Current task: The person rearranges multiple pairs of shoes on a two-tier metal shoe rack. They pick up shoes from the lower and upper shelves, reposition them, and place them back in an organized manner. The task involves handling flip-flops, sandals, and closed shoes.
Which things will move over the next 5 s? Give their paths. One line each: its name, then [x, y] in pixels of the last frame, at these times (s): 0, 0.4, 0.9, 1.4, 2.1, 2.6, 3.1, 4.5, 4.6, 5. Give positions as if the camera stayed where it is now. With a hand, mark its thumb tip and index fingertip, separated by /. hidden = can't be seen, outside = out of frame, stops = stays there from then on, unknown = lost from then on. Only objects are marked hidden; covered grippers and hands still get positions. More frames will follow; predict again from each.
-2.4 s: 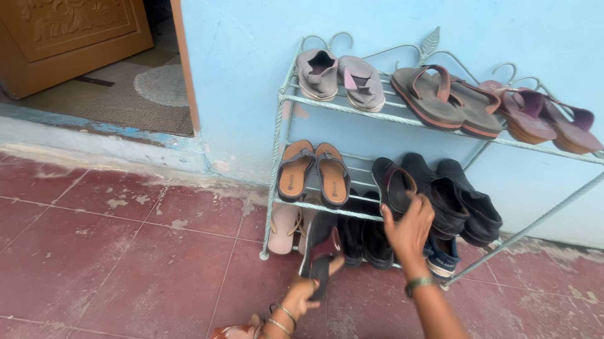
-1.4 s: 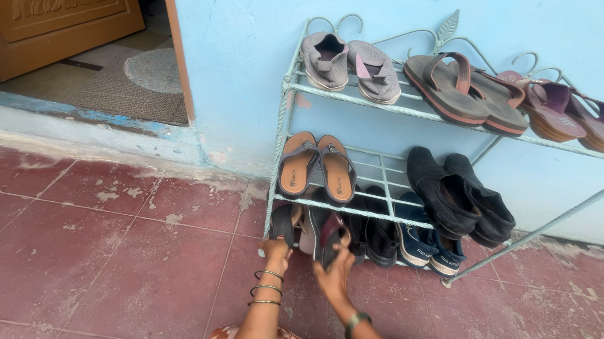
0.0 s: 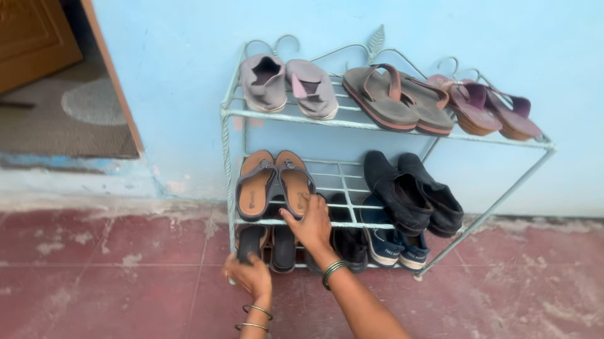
tan sandal with grey strap: [255, 185] [255, 185] [255, 185] [255, 185] [255, 185] [250, 183] [269, 190] [323, 229] [324, 225] [320, 220]
tan sandal with grey strap: [295, 184] [319, 221] [357, 263] [374, 229] [365, 215] [365, 222] [366, 217] [359, 212] [360, 211] [350, 220]
left hand: [253, 256]/[235, 257] [257, 251]/[251, 244] [265, 251]/[266, 247] [269, 234]/[268, 229] [249, 216]/[250, 222] [253, 215]/[245, 219] [266, 230]/[260, 224] [309, 259]/[307, 258] [315, 257]/[313, 256] [323, 255]/[315, 248]
right hand: [284, 212]/[308, 194] [336, 262]/[347, 241] [379, 296]/[387, 277] [371, 257]/[388, 243] [359, 245]/[375, 229] [362, 248]/[369, 236] [367, 246]/[373, 241] [362, 243]/[368, 239] [361, 243]/[367, 238] [350, 248]/[357, 242]

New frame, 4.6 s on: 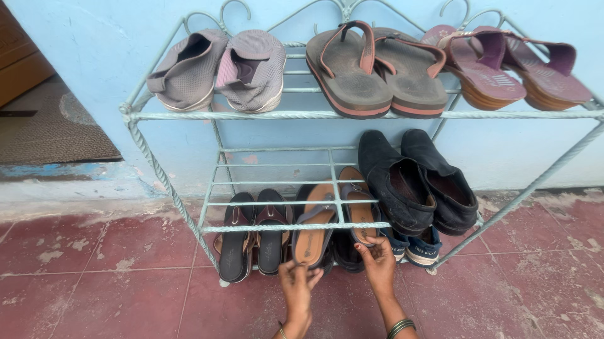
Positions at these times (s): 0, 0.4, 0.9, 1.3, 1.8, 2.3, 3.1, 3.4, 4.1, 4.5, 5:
tan sandal with grey strap: [359, 207] [348, 218] stops
black loafer: [395, 182] [395, 182] [395, 182] [391, 179] [238, 185] [224, 187] [222, 186] [216, 182] [221, 184] stops
black loafer: [442, 182] [442, 182] [442, 182] [442, 182] [442, 182] [427, 172] [273, 180] [273, 172] stops
left hand: [303, 265]/[302, 263] [316, 260]/[307, 251] [305, 255]/[295, 240] [282, 254]/[281, 243] [255, 259]/[207, 229] [221, 247]/[194, 223] [226, 244]/[209, 213] [256, 248]/[233, 208] [258, 242]/[253, 213] [273, 241]/[254, 208] [273, 240]/[252, 210]
right hand: [358, 246]/[365, 240] [346, 251]/[355, 244] [390, 235]/[410, 231] [392, 229]/[404, 200] [207, 220]/[221, 212] [415, 209]/[443, 190] [239, 245]/[254, 218] [242, 224]/[247, 207] [259, 238]/[269, 196] [349, 269]/[344, 240] [354, 240]/[360, 233]

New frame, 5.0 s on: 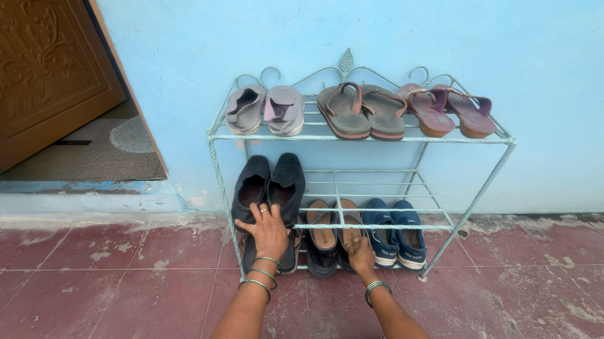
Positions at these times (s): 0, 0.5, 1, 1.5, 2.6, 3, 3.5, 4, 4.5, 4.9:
tan sandal with grey strap: [321, 225] [321, 225] [321, 225] [321, 225] [331, 239] [391, 243] [387, 192] [387, 192] [396, 197] [395, 196]
tan sandal with grey strap: [349, 224] [403, 267] [425, 207] [425, 193] [421, 195] [421, 195] [421, 195] [424, 191] [429, 196] [429, 196]
left hand: [288, 232]/[274, 208] [292, 230]/[278, 207] [291, 233]/[286, 199] [289, 223]/[285, 202] [287, 221]/[283, 203] stops
right hand: [352, 242]/[357, 237] [448, 270]/[436, 265] [450, 225]/[446, 216] [446, 209]/[446, 204] [333, 264]/[346, 251] [413, 281]/[424, 261] [378, 217]/[398, 203] [394, 195]/[403, 183] [411, 195]/[410, 188] [413, 192]/[406, 182]

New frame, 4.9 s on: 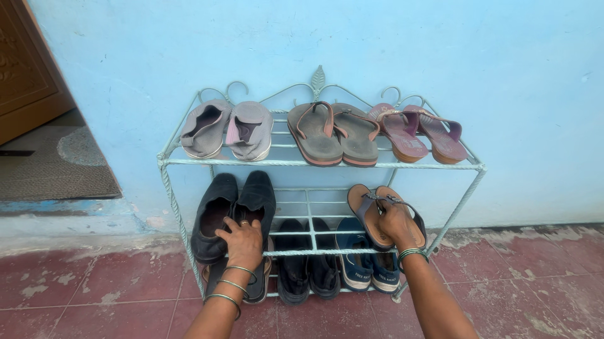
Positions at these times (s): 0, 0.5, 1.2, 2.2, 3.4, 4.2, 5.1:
grey flip-flop with orange trim: [314, 134] [314, 134] [314, 134] [313, 124] [308, 127] [307, 132] [311, 228]
grey flip-flop with orange trim: [356, 135] [356, 135] [356, 135] [357, 129] [355, 133] [353, 136] [381, 227]
left hand: [251, 248]/[250, 230] [250, 246]/[249, 230] [251, 251]/[249, 230] [336, 165]/[336, 133] [364, 171]/[353, 143] [323, 176]/[311, 149] [310, 315]/[319, 305]
right hand: [385, 211]/[379, 200] [328, 261]/[328, 260] [289, 280]/[285, 271] [348, 167]/[358, 141] [399, 147]/[410, 135] [381, 153]/[420, 122] [384, 291]/[390, 280]

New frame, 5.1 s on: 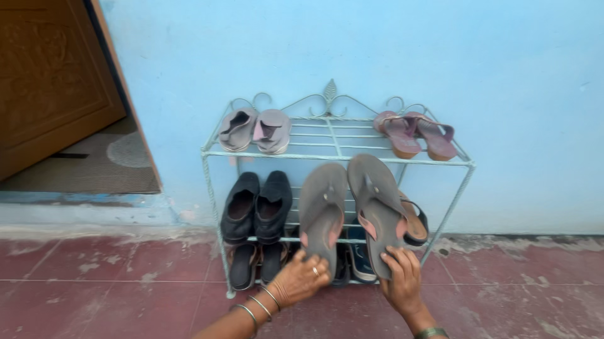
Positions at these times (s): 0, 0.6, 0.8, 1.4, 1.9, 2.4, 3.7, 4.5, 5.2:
grey flip-flop with orange trim: [322, 215] [320, 211] [317, 205] [318, 200] [303, 201] stops
grey flip-flop with orange trim: [378, 212] [352, 210] [347, 206] [347, 202] [342, 204] stops
purple wedge sandal: [397, 134] [397, 134] [397, 134] [397, 134] [397, 134] [397, 134] [382, 131] [369, 133] [317, 190]
left hand: [318, 282]/[326, 275] [329, 245]/[329, 237] [327, 233]/[327, 225] [323, 241]/[325, 221] [297, 138]/[285, 109] [290, 157]/[275, 141] [285, 162]/[273, 147] [307, 161]/[278, 140] [283, 130]/[271, 134]
right hand: [380, 264]/[384, 252] [346, 240]/[349, 220] [341, 242]/[346, 219] [330, 245]/[336, 218] [328, 255]/[337, 218] [331, 258]/[335, 221] [400, 138]/[407, 124] [371, 150]/[380, 138] [310, 210]/[321, 194]

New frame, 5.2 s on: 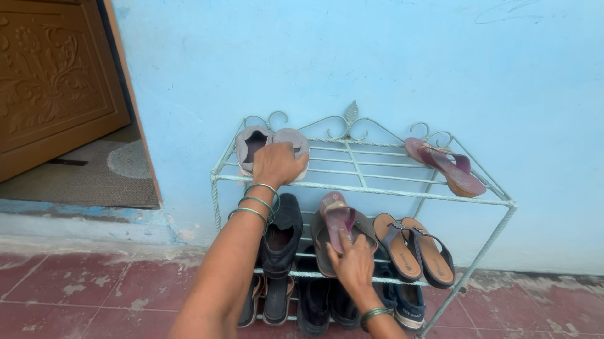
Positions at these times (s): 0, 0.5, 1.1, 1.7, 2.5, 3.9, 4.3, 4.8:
purple wedge sandal: [338, 224] [326, 226] stops
purple wedge sandal: [446, 168] [446, 168] [442, 162] [366, 270] [359, 232] [412, 276] stops
grey knit slip-on shoe: [252, 149] [252, 149] [252, 149] [252, 149] [252, 149] [252, 149] [252, 149] [253, 164]
grey knit slip-on shoe with pink heel: [292, 150] [293, 149] [292, 149] [292, 149] [292, 148] [345, 220] [362, 260] [377, 264]
left hand: [304, 155]/[289, 159] [302, 160]/[290, 160] [300, 159]/[290, 159] [301, 159]/[290, 159] [300, 158]/[290, 159] [373, 309]/[374, 301] [273, 194]/[263, 157] [276, 198]/[252, 184]
right hand: [329, 246]/[341, 228] [308, 264]/[328, 238] [442, 174]/[471, 153] [378, 308]/[389, 283] [343, 262]/[365, 246] [365, 261]/[350, 249] [381, 288]/[371, 281] [394, 286]/[383, 280]

